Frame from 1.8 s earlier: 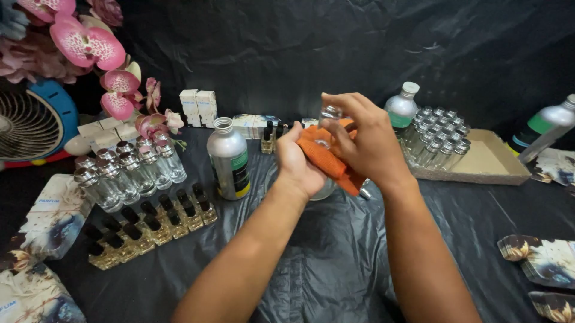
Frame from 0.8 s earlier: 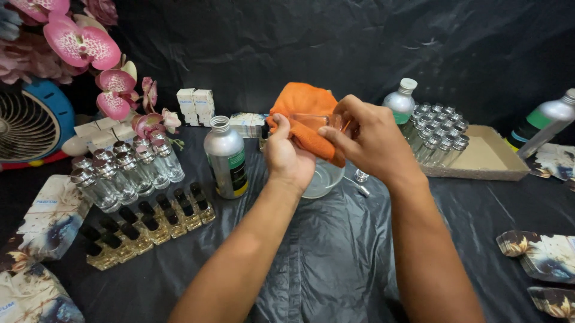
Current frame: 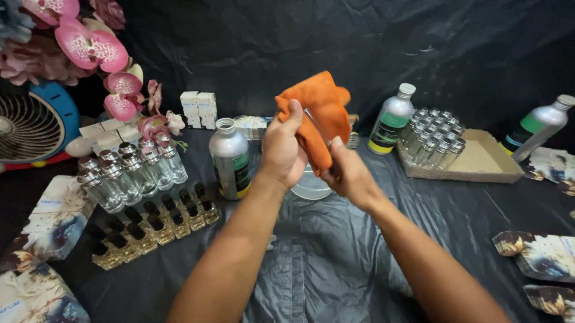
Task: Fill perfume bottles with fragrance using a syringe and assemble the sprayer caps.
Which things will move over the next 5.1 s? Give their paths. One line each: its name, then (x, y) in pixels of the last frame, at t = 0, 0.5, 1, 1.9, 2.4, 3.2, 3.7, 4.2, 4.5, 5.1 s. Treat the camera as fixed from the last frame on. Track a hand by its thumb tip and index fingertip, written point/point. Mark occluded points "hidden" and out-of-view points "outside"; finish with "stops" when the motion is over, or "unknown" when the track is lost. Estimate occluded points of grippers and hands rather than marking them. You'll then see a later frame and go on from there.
orange cloth: (316, 115) (342, 142) (347, 151) (348, 154) (353, 156) (357, 157) (357, 164) (346, 173) (341, 170) (340, 191)
clear glass perfume bottle: (317, 128) (339, 153) (341, 162) (343, 159) (344, 161) (347, 159) (349, 163) (354, 165) (354, 153) (351, 157)
left hand: (294, 104)/(300, 98) (322, 128)/(324, 121) (331, 134)/(334, 125) (331, 142)/(338, 131) (338, 142)/(345, 130) (343, 149)/(348, 131) (353, 161)/(355, 139) (356, 160)/(359, 137) (358, 165)/(352, 145) (334, 155)/(350, 147)
right hand: (332, 139)/(324, 168) (350, 169)/(339, 185) (352, 178)/(330, 186) (353, 175)/(322, 185) (353, 178)/(328, 189) (348, 179)/(333, 193) (358, 173)/(343, 200) (355, 148)/(372, 146) (341, 148)/(359, 143) (352, 157)/(348, 144)

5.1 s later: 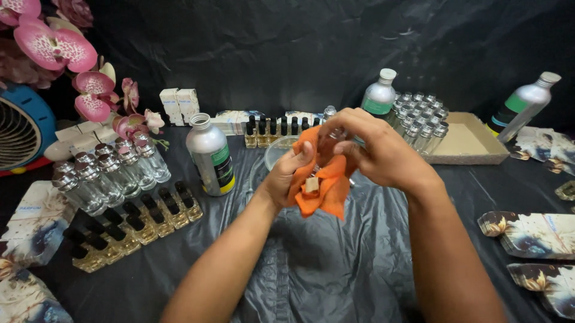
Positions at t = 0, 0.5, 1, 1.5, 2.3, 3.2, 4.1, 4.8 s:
orange cloth: (322, 181) (324, 180) (327, 175) (326, 173) (321, 168) (324, 168) (318, 232) (306, 232)
clear glass perfume bottle: (329, 146) (327, 146) (321, 140) (317, 139) (315, 135) (323, 129) (356, 109) (318, 133)
left hand: (313, 145)/(329, 137) (308, 132)/(337, 130) (296, 120)/(328, 129) (292, 115)/(323, 130) (286, 120)/(310, 132) (289, 122)/(314, 132) (301, 196)/(307, 199) (336, 155)/(321, 135)
right hand: (327, 146)/(322, 133) (321, 148)/(319, 126) (310, 149)/(317, 102) (313, 144)/(326, 98) (305, 148)/(317, 105) (318, 139)/(328, 97) (357, 108)/(379, 77) (312, 141)/(333, 100)

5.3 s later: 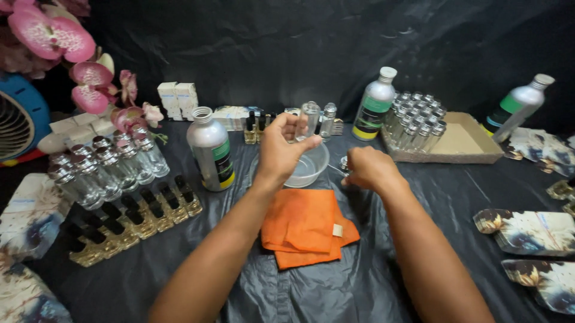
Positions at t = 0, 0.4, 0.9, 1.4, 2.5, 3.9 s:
clear glass perfume bottle: (307, 121) (306, 123) (306, 126) (313, 134) (315, 134) (317, 128)
silver sprayer pump with tube: (344, 177) (350, 156) (361, 113) (358, 116) (340, 122) hidden
shiny silver bottle cap: (344, 163) (344, 163) (344, 163) (344, 163) (344, 163) (330, 102)
left hand: (325, 138)/(307, 122) (322, 141)/(305, 124) (320, 143)/(306, 127) (322, 148)/(314, 128) stops
right hand: (343, 183)/(352, 171) (347, 168)/(353, 166) (369, 110)/(360, 106) (359, 116)/(348, 102) (334, 132)/(334, 112) (333, 110)/(328, 93)

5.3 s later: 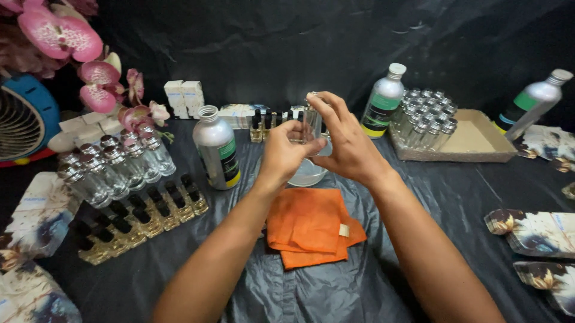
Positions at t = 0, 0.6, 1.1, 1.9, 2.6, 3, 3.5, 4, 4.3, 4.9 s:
clear glass perfume bottle: (312, 126) (421, 133) (476, 119) (451, 131) hidden hidden hidden hidden hidden hidden
shiny silver bottle cap: (313, 102) (433, 112) (496, 101) (461, 116) hidden hidden hidden hidden hidden hidden
clear glass perfume bottle: (337, 123) (337, 123) (337, 123) (337, 123) (337, 123) (336, 125) (343, 122) (314, 124) (306, 124) (298, 126)
shiny silver bottle cap: (338, 107) (338, 107) (338, 107) (338, 107) (338, 107) (337, 109) (350, 104) (324, 101) (324, 97) (351, 160)
left hand: (325, 141)/(312, 130) (426, 159)/(408, 130) (457, 177)/(451, 174) (462, 181)/(459, 181) (422, 137)/(421, 143) (333, 110)/(330, 111) (330, 121)/(326, 114) (325, 132)/(321, 111) (318, 137)/(304, 118) (309, 137)/(295, 120)
right hand: (313, 157)/(308, 95) (421, 135)/(430, 101) (469, 122)/(486, 94) (453, 134)/(454, 108) (433, 100)/(428, 90) (344, 115)/(332, 97) (347, 111)/(344, 102) (314, 110)/(317, 101) (299, 101)/(318, 98) (348, 167)/(348, 158)

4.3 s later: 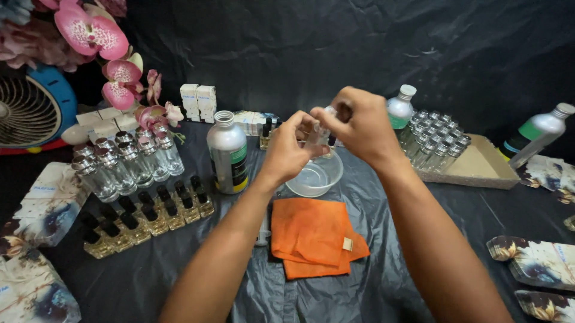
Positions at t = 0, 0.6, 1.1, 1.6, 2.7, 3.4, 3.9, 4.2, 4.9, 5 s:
clear glass perfume bottle: (317, 136) (309, 138) (304, 149) (302, 153) (303, 148) (307, 141) (313, 144) (318, 145) (312, 149) (311, 150)
shiny silver bottle cap: (340, 111) (358, 175) (357, 178) (357, 178) (357, 178) (357, 178) (357, 178) hidden hidden hidden
silver sprayer pump with tube: hidden (313, 123) (313, 131) (311, 131) (347, 121) (368, 189) (355, 190) hidden hidden hidden
left hand: (329, 150)/(316, 130) (319, 149)/(307, 131) (320, 150)/(305, 134) (321, 154)/(308, 142) (318, 152)/(306, 135) (324, 147)/(307, 132) (324, 147)/(311, 132) (329, 153)/(316, 135) (253, 217)/(271, 221) (254, 226)/(273, 224)
right hand: (314, 113)/(332, 112) (354, 182)/(355, 172) (354, 139)/(360, 141) (308, 137)/(326, 147) (344, 126)/(338, 119) (368, 184)/(366, 183) (360, 189)/(360, 187) (310, 168)/(325, 138) (304, 160)/(319, 144) (303, 160)/(318, 143)

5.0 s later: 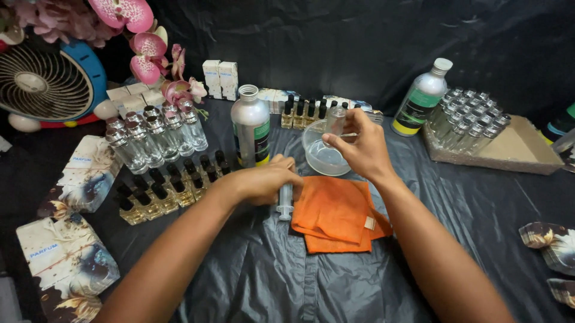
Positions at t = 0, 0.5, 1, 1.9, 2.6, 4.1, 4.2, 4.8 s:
clear glass perfume bottle: (334, 126) (338, 124) (336, 123) (326, 123) (326, 127) (352, 137) (357, 139) (356, 140)
plastic syringe with tube: (286, 196) (288, 169) (201, 4) (239, 53) (231, 54) outside outside outside
left hand: (275, 201)/(294, 199) (287, 174)/(301, 163) (210, 19)/(223, 1) (244, 56)/(234, 26) (231, 29)/(246, 31) outside outside outside
right hand: (326, 135)/(342, 118) (328, 134)/(346, 119) (325, 133)/(339, 119) (316, 137)/(334, 118) (318, 139)/(332, 118) (342, 145)/(359, 126) (346, 148)/(364, 128) (345, 150)/(363, 131)

